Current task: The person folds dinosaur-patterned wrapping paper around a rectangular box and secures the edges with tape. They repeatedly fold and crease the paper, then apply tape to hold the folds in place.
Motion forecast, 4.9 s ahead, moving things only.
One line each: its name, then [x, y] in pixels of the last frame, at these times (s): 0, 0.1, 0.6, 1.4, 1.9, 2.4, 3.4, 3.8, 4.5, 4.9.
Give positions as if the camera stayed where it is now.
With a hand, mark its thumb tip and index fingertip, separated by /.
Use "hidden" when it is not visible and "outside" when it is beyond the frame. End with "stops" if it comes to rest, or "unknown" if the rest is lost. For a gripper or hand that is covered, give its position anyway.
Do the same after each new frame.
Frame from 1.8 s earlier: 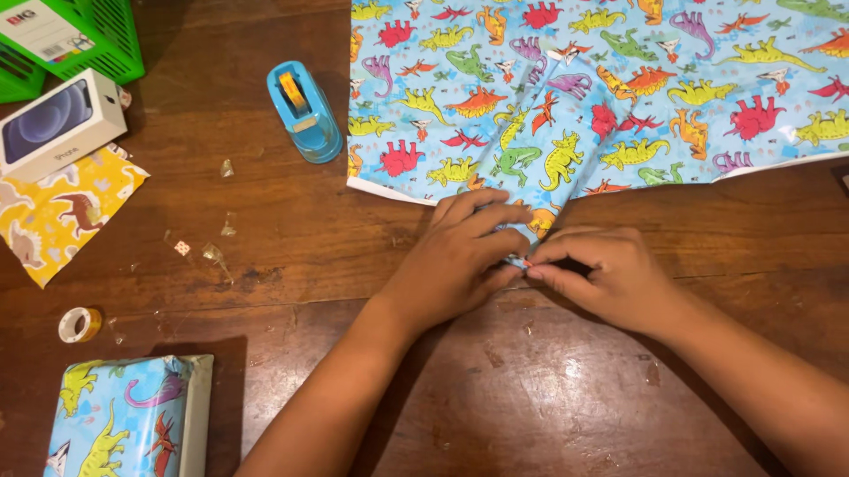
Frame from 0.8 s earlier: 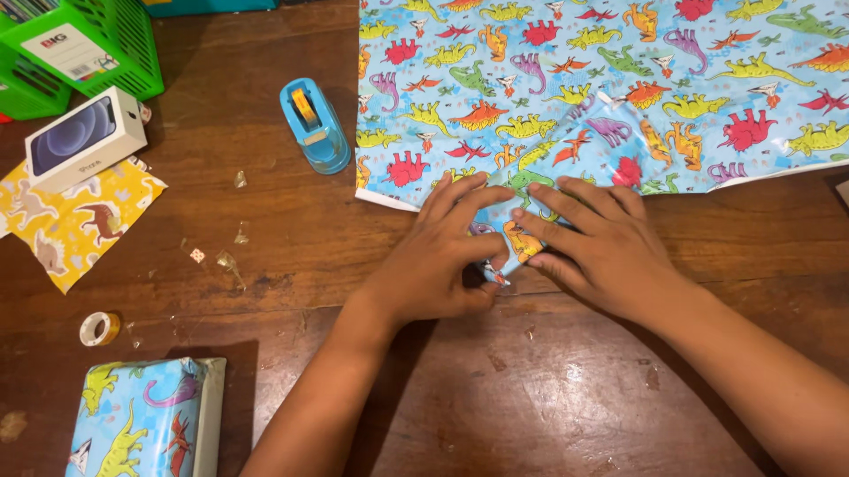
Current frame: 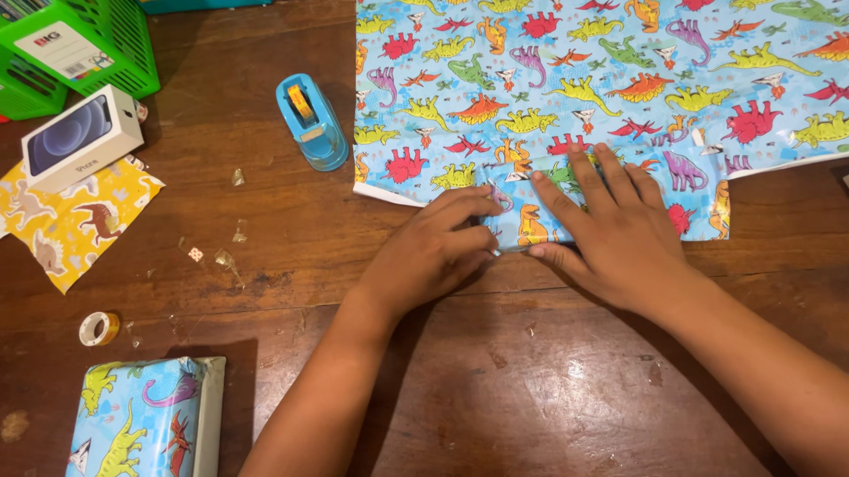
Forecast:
flat box wrapped in blue dinosaur paper: [600, 201] [599, 201] [606, 206] [612, 210] [618, 211] [619, 213] [625, 211] [619, 214] [619, 218] [606, 222]
left hand: [493, 259]/[487, 247] [492, 256]/[485, 244] [492, 248]/[486, 237] [499, 245]/[490, 231] [507, 240]/[489, 227] [506, 245]/[491, 224] [493, 248]/[498, 186] [498, 252]/[491, 160] [502, 249]/[494, 163] [492, 264]/[487, 158]
right hand: [533, 252]/[535, 174] [530, 250]/[535, 173] [531, 254]/[540, 176] [514, 256]/[547, 182] [511, 244]/[548, 186] [507, 250]/[544, 187] [508, 247]/[548, 186] [507, 256]/[545, 193] [506, 245]/[542, 165] [499, 258]/[523, 177]

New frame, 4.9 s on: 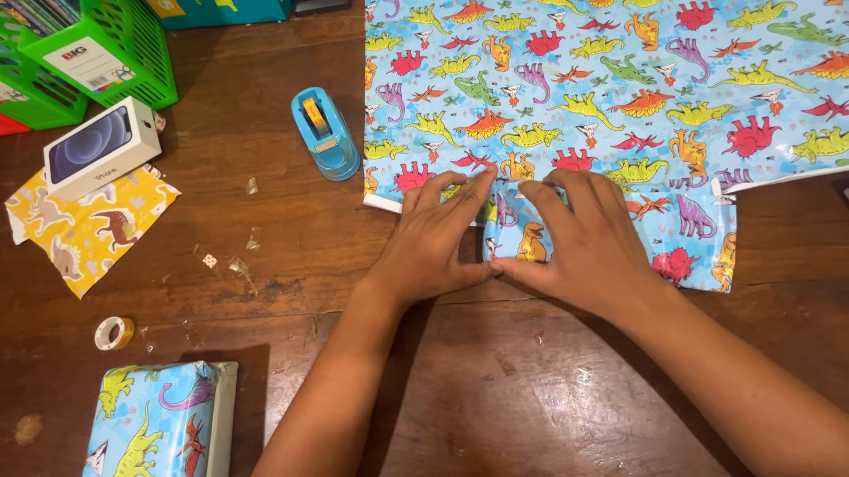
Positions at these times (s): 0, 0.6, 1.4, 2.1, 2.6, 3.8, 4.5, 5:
left hand: [495, 273]/[489, 169] [497, 274]/[488, 162] [495, 283]/[476, 164] [306, 141]/[302, 143] [317, 139]/[324, 137] [315, 143]/[323, 149] [314, 156]/[316, 174] [322, 160]/[318, 172]
right hand: [502, 267]/[524, 187] [503, 266]/[513, 197] [505, 279]/[511, 175] [499, 270]/[510, 174] [498, 273]/[509, 179] stops

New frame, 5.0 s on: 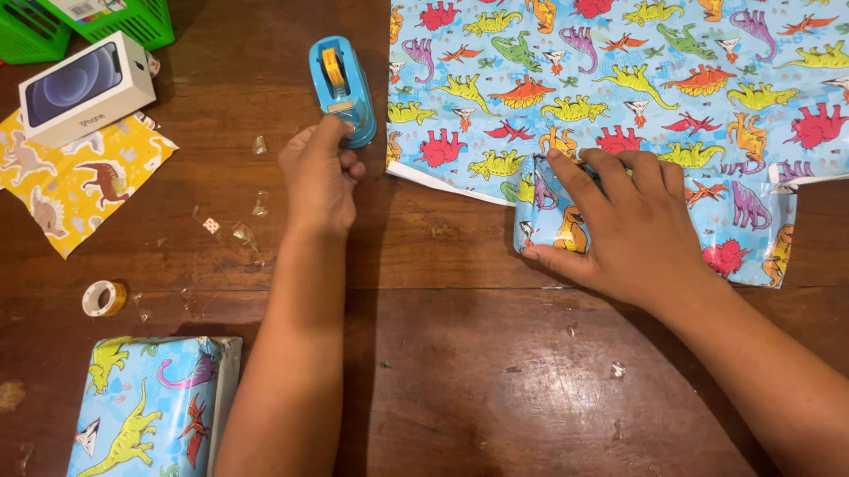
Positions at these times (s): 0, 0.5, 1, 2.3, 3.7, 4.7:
piece of clear tape: hidden hidden hidden hidden [334, 115] [392, 133]
left hand: [343, 121]/[339, 135] [351, 134]/[339, 143] [355, 143]/[348, 151] [336, 115]/[343, 127] [337, 116]/[341, 140] [397, 140]/[391, 119]

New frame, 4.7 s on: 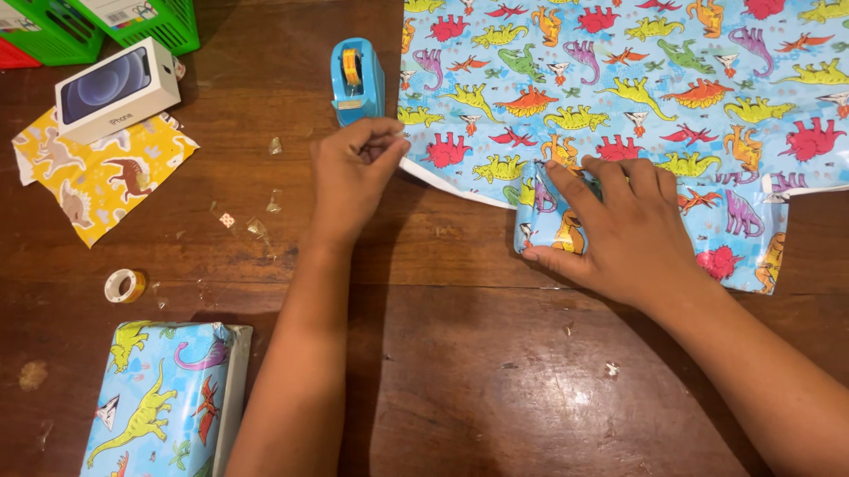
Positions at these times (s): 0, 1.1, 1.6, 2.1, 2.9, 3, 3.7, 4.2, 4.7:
piece of clear tape: [401, 134] [528, 233] [543, 252] [526, 244] [534, 256] [535, 256] [535, 248] [538, 246] hidden
left hand: [405, 141]/[401, 120] [517, 247]/[520, 242] [523, 263]/[538, 257] [507, 243]/[512, 233] [530, 260]/[526, 249] [524, 256]/[528, 249] [522, 238]/[520, 233] [523, 240]/[521, 244] [520, 241]/[520, 247]
right hand: [532, 257]/[553, 168] [547, 259]/[556, 213] [545, 266]/[559, 255] [555, 254]/[561, 256] [537, 271]/[546, 255] [541, 265]/[550, 259] [542, 271]/[552, 269] [542, 272]/[548, 269] [545, 272]/[558, 271]

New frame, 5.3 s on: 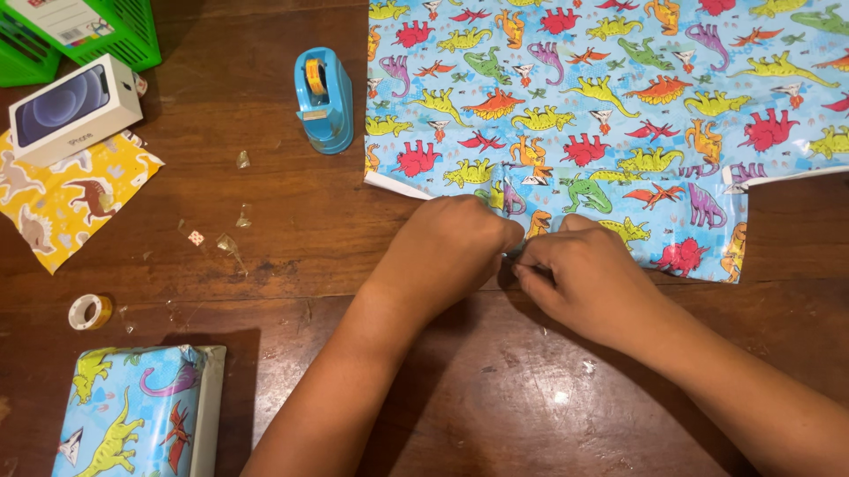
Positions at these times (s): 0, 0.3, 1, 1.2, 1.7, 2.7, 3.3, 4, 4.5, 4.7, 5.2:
left hand: [493, 247]/[496, 252] [495, 247]/[495, 251] [497, 255]/[490, 243] [503, 260]/[492, 237] [504, 263]/[490, 239] [515, 258]/[491, 235] [519, 262]/[495, 235] [494, 262]/[495, 246] [491, 266]/[493, 245] [493, 262]/[491, 245] [496, 263]/[499, 241]
right hand: [524, 277]/[532, 273] [523, 274]/[533, 271] [522, 271]/[532, 270] [521, 271]/[534, 271] [533, 255]/[542, 240] [531, 260]/[526, 202] [528, 260]/[526, 201] [517, 267]/[517, 247] [522, 276]/[506, 259] [520, 273]/[508, 259] [526, 262]/[519, 249]

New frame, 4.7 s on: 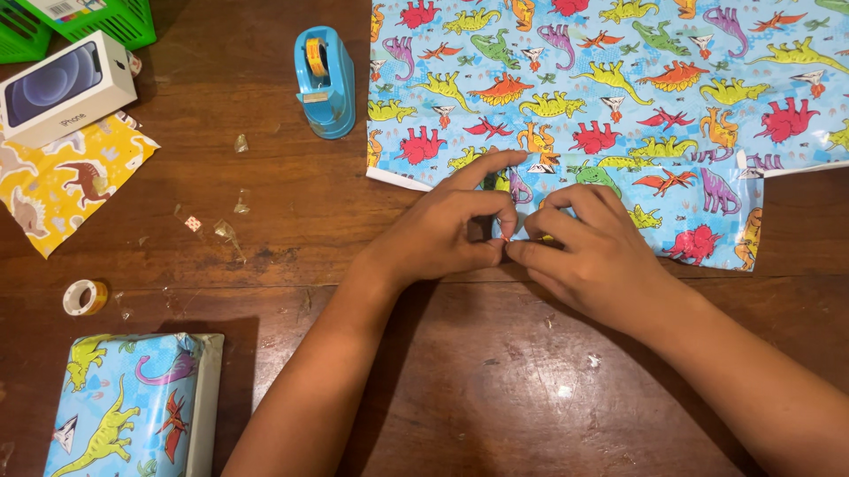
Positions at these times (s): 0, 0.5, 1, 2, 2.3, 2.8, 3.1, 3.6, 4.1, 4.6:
left hand: [500, 253]/[498, 236] [503, 254]/[507, 232] [514, 260]/[512, 247] [504, 268]/[508, 256] [503, 267]/[507, 260] [491, 251]/[509, 238] [497, 250]/[504, 217] stops
right hand: [527, 265]/[515, 251] [534, 254]/[526, 240] [534, 252]/[533, 238] [537, 252]/[533, 237] [538, 252]/[536, 239] [528, 260]/[520, 243] [525, 260]/[518, 245] [521, 264]/[509, 254] [523, 269]/[509, 256] [508, 255]/[517, 247]

